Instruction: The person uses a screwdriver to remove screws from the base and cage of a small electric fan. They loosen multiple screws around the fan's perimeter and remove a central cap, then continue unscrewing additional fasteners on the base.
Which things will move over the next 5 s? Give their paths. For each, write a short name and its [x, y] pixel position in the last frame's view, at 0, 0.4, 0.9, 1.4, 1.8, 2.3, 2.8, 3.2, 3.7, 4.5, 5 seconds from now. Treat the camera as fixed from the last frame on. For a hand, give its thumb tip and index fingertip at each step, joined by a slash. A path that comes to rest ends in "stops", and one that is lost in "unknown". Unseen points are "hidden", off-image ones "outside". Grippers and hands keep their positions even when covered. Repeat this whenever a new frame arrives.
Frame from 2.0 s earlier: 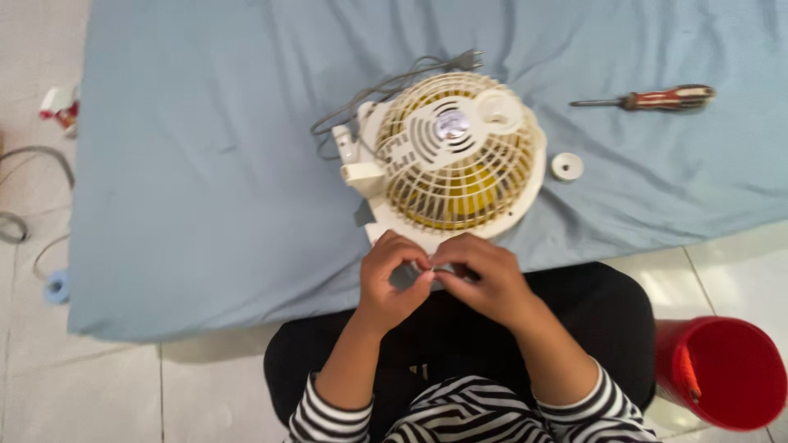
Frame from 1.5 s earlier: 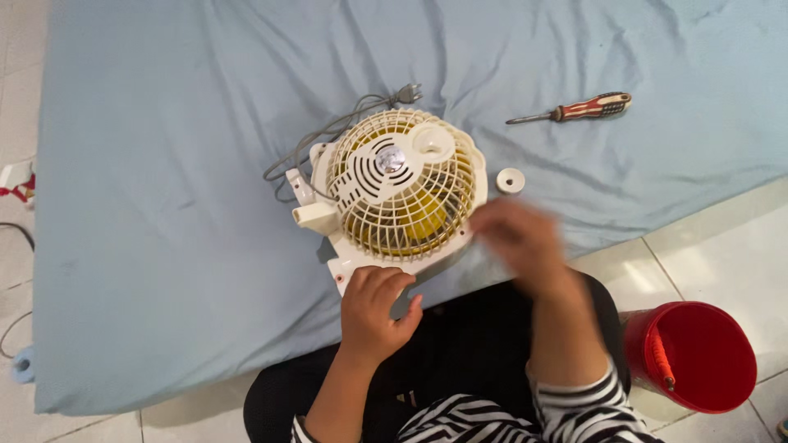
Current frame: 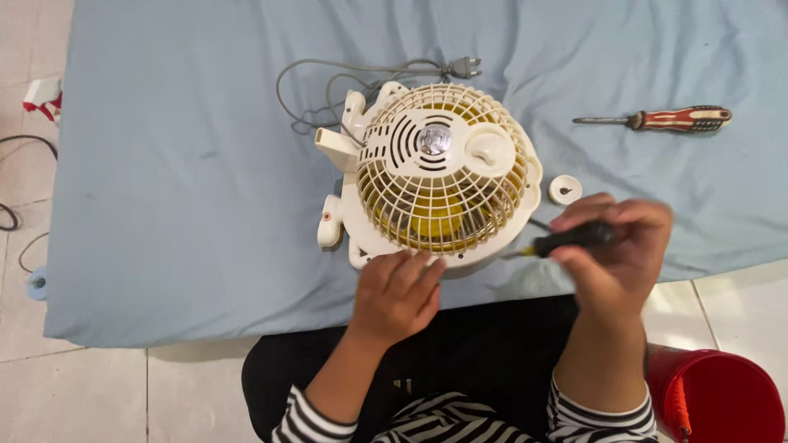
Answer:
black-handled screwdriver: [569, 240] [485, 257] [477, 258] [470, 264] [471, 265] [471, 261] [470, 266] [470, 266] [471, 270] [472, 266] [464, 270]
left hand: [434, 284]/[439, 264] [445, 272]/[447, 266] [444, 273]/[448, 268] [447, 274]/[448, 270] [443, 274]/[448, 269] [449, 284]/[446, 261] [469, 278]/[470, 250] [468, 276]/[463, 252] [484, 268]/[458, 255] [472, 272]/[464, 253] [476, 283]/[461, 251]
right hand: [555, 252]/[609, 223] [472, 274]/[502, 246] [465, 272]/[487, 247] [467, 282]/[471, 259] [463, 285]/[476, 257] [466, 277]/[472, 248] [468, 282]/[479, 254] [472, 284]/[473, 257] [482, 284]/[465, 257] [478, 279]/[468, 266] [468, 283]/[461, 263]

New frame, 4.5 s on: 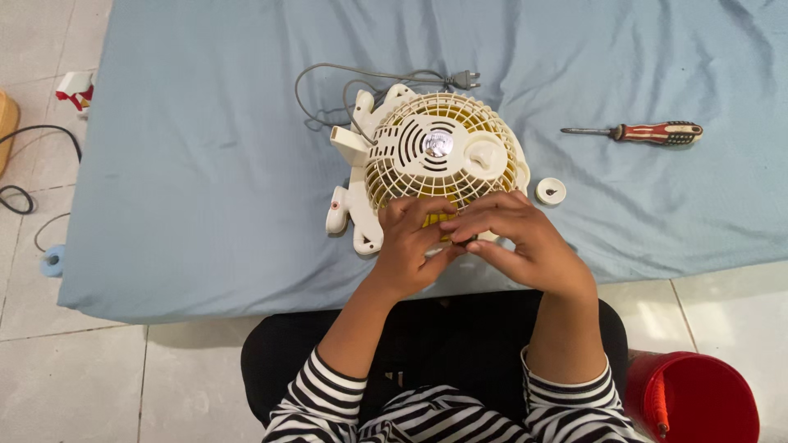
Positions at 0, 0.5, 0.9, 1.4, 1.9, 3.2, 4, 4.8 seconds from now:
right hand: [470, 252]/[462, 240] [461, 256]/[455, 237] [460, 254]/[453, 239] [460, 264]/[442, 253] [462, 247]/[461, 229] [467, 251]/[457, 239] stops

